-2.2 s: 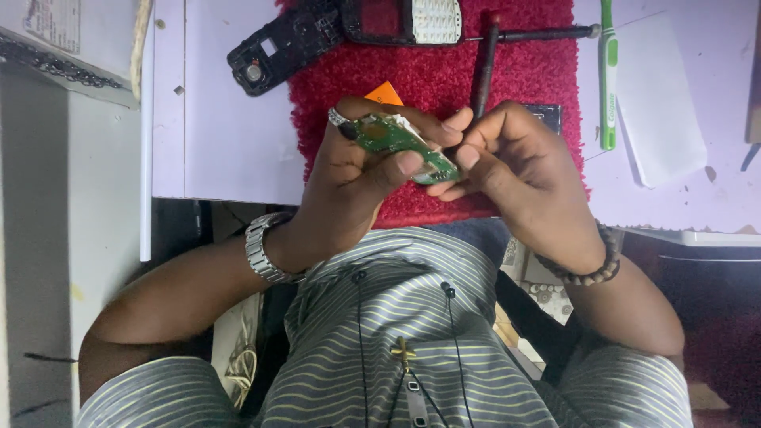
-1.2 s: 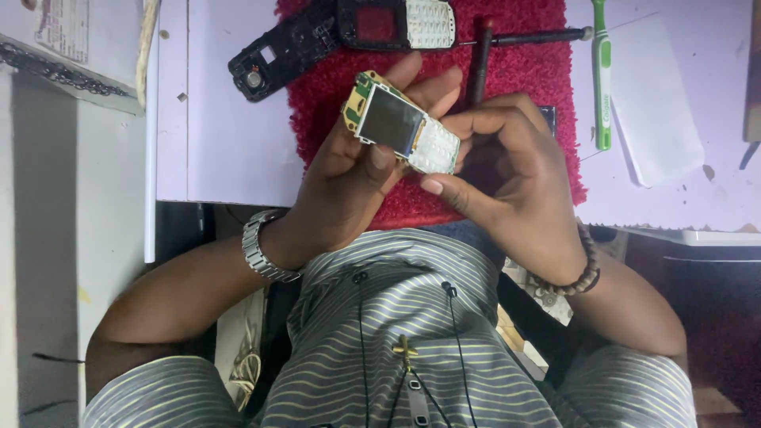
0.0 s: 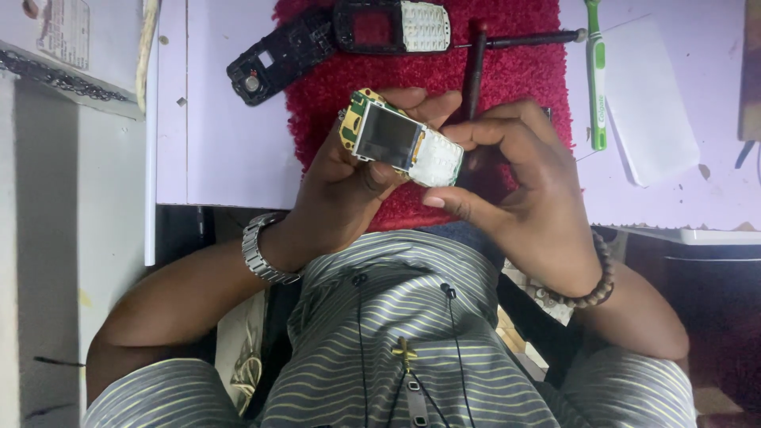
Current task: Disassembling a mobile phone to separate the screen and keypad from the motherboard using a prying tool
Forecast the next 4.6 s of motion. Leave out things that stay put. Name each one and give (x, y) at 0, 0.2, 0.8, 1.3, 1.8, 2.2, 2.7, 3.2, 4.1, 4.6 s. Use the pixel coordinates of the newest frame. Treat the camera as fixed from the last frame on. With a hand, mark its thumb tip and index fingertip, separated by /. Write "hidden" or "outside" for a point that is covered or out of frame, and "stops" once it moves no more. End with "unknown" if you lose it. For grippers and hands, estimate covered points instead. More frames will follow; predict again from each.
green phone motherboard with screen: (402, 140) (402, 141) (403, 146) (407, 153) (402, 146) (425, 114) (426, 127) (422, 128) (426, 148) (427, 155)
left hand: (392, 170)/(417, 96) (395, 171)/(421, 100) (397, 177)/(422, 105) (399, 189)/(429, 115) (396, 179)/(422, 107) (406, 164)/(387, 110) (420, 168)/(402, 76) (417, 162)/(387, 90) (432, 190)/(387, 130) (435, 198)/(390, 140)
right hand: (427, 201)/(448, 134) (428, 206)/(453, 142) (429, 204)/(458, 142) (425, 205)/(458, 148) (421, 197)/(451, 143) (484, 121)/(470, 134) (488, 108)/(456, 115) (459, 151)/(449, 91) (448, 170)/(441, 109) (445, 177)/(443, 116)

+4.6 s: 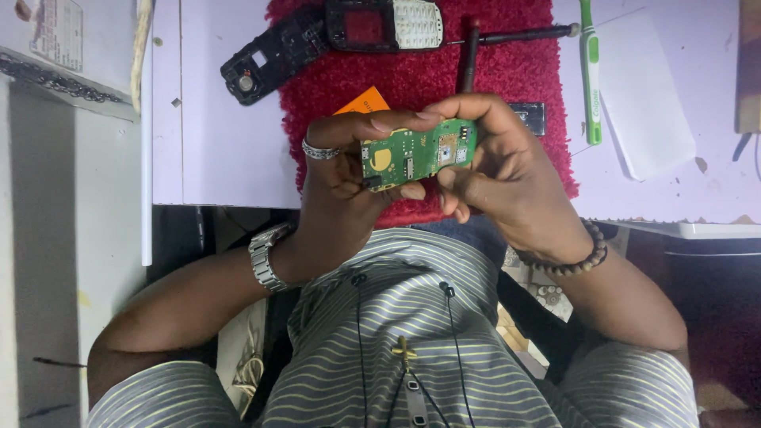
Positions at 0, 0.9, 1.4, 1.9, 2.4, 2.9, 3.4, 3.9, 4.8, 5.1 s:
green phone motherboard with screen: (419, 152) (420, 159) (405, 134) (401, 134) (400, 133) (398, 136) (411, 106) (407, 116) (392, 122) (402, 134)
clear perforated keypad grid: hidden hidden hidden hidden hidden hidden (441, 130) (440, 141) (422, 142) (444, 155)
left hand: (426, 195)/(379, 137) (426, 200)/(377, 141) (404, 171)/(362, 112) (395, 164)/(356, 108) (389, 163)/(352, 106) (389, 164)/(356, 109) (379, 141)/(359, 67) (369, 132)/(353, 53) (380, 145)/(367, 57) (391, 156)/(384, 75)
right hand: (438, 174)/(434, 113) (436, 182)/(439, 121) (462, 155)/(443, 94) (447, 162)/(442, 103) (431, 166)/(445, 108) (442, 152)/(446, 121) (439, 147)/(431, 165) (449, 153)/(434, 170) (426, 164)/(434, 127) (453, 155)/(443, 120)

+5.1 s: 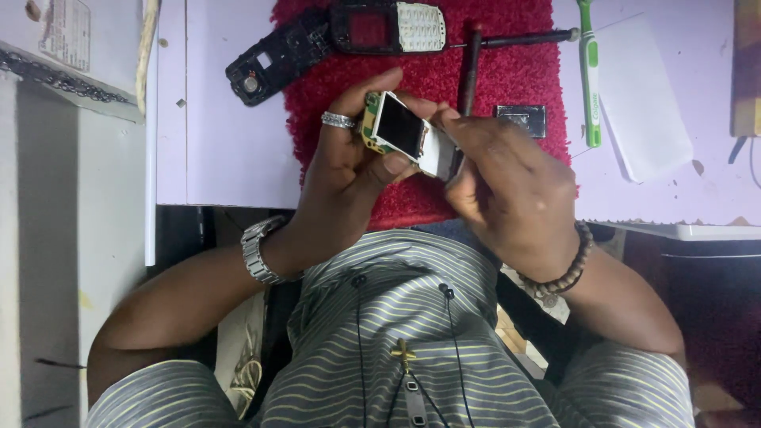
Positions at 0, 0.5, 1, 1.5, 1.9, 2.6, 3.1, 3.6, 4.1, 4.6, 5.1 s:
green phone motherboard with screen: (408, 134) (408, 133) (381, 126) (375, 126) (373, 123) (387, 122) (381, 120) (389, 122) (384, 122) (374, 116) (377, 120)
clear perforated keypad grid: (449, 155) (460, 129) (488, 100) stops
white keypad membrane sheet: (433, 153) (433, 157) (383, 165) (382, 168) (382, 166) (387, 165) (382, 163) (386, 166) (388, 161) stops
left hand: (399, 155)/(391, 76) (400, 146)/(399, 65) (341, 104)/(391, 46) (387, 131)/(398, 91) (384, 118)/(393, 93) (399, 126)/(407, 83) (391, 118)/(399, 83) (400, 121)/(417, 94) (397, 118)/(418, 91) (383, 112)/(392, 77) (387, 116)/(390, 76)
right hand: (458, 155)/(449, 121) (492, 123)/(468, 107) (520, 92)/(502, 73) (445, 147)/(448, 134) (430, 169)/(438, 163) (401, 161)/(418, 145) (399, 161)/(405, 138) (404, 151)/(411, 141) (420, 141)/(429, 137) (487, 111)/(492, 106) (454, 166)/(471, 152)

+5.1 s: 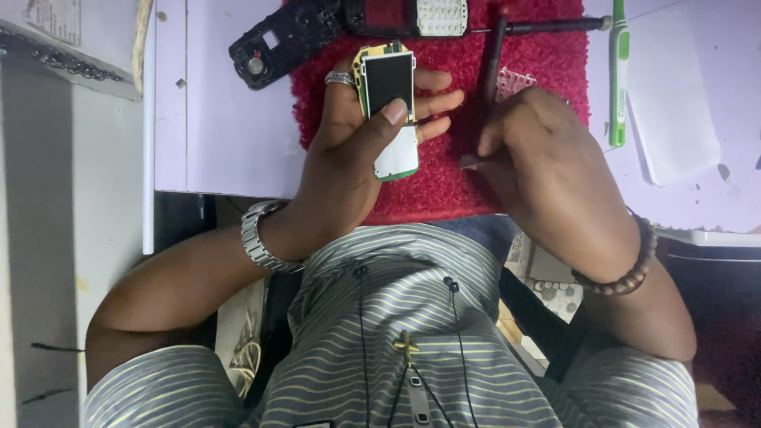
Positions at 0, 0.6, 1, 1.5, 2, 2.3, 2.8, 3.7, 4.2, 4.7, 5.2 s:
green phone motherboard with screen: (390, 112) (398, 119) (399, 119) (398, 120) (401, 121) (397, 119) (403, 122) (405, 125) (396, 118) (403, 124) (403, 124)
flat metal prying blade: (473, 164) (433, 131) (431, 132) (424, 135) (431, 150) (430, 142) (429, 136) (432, 133) (434, 131) (427, 139) (428, 143)
white keypad membrane sheet: (398, 153) (398, 163) (399, 161) (396, 163) (400, 165) (398, 162) (403, 166) (405, 167) (399, 161) (403, 167) (402, 171)
left hand: (402, 109)/(406, 63) (410, 119)/(427, 83) (408, 116)/(422, 80) (409, 117)/(429, 87) (413, 117)/(432, 87) (410, 116)/(427, 85) (413, 121)/(428, 84) (414, 127)/(431, 88) (406, 117)/(419, 83) (410, 124)/(424, 83) (409, 129)/(422, 87)
right hand: (468, 162)/(487, 148) (439, 136)/(441, 120) (436, 138)/(438, 123) (430, 143)/(433, 133) (432, 145)/(436, 136) (434, 139)/(439, 130) (427, 147)/(440, 140) (430, 158)/(448, 161) (440, 142)/(445, 132) (432, 152)/(437, 142) (418, 157)/(443, 148)

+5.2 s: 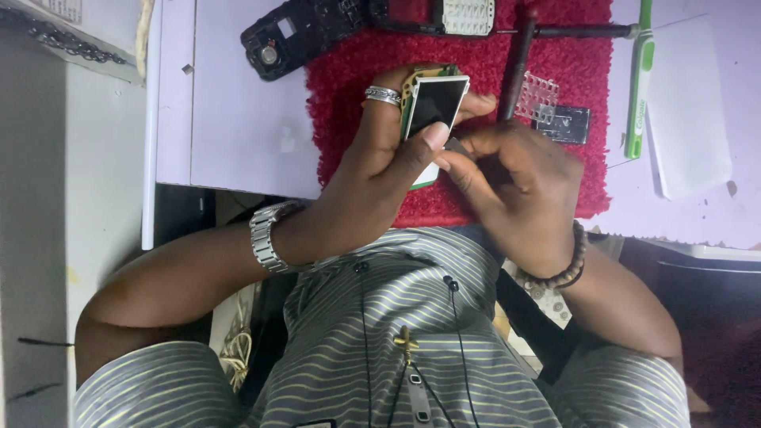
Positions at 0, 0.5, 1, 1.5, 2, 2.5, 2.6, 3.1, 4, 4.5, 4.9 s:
green phone motherboard with screen: (430, 126) (439, 129) (422, 121) (423, 121) (436, 134) (440, 137) (439, 136) (442, 142) (433, 129) (433, 141) (433, 145)
flat metal prying blade: (455, 147) (467, 138) (479, 128) (493, 117) stops
white keypad membrane sheet: (426, 175) (430, 181) (425, 165) (423, 171) (429, 177) (435, 183) (434, 182) (432, 191) (425, 177) (425, 191) (420, 188)
left hand: (439, 132)/(452, 87) (447, 136)/(465, 88) (433, 119)/(451, 85) (433, 122)/(447, 81) (444, 143)/(455, 84) (447, 147)/(464, 92) (446, 148)/(461, 93) (450, 151)/(471, 100) (442, 137)/(457, 94) (443, 151)/(457, 97) (442, 147)/(456, 94)
right hand: (437, 159)/(463, 150) (447, 163)/(458, 158) (472, 122)/(495, 94) (439, 148)/(448, 143) (445, 146)/(459, 150) (445, 158)/(460, 163) (445, 162)/(460, 164) (444, 176)/(460, 172) (440, 161)/(454, 157) (438, 184)/(454, 171) (436, 199)/(448, 183)

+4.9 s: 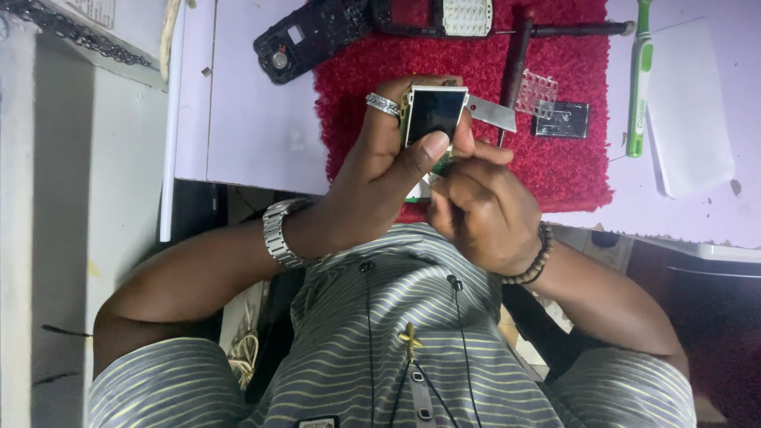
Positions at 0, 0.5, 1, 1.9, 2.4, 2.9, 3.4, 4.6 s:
green phone motherboard with screen: (432, 141) (428, 145) (419, 135) (427, 149) (425, 153) (430, 149) (436, 152) (445, 116)
white keypad membrane sheet: (422, 187) (422, 192) (420, 178) (424, 200) (427, 206) (428, 208) (432, 221) (453, 157)
left hand: (440, 142)/(452, 94) (436, 146)/(451, 104) (425, 132)/(434, 102) (428, 154)/(443, 114) (430, 153)/(444, 122) (434, 149)/(447, 111) (441, 149)/(453, 117) (455, 129)/(469, 73)
right hand: (438, 197)/(449, 182) (440, 203)/(451, 191) (417, 192)/(445, 194) (444, 193)/(444, 188) (450, 205)/(456, 194) (451, 211)/(451, 210) (452, 224)/(479, 169) (461, 151)/(437, 176)

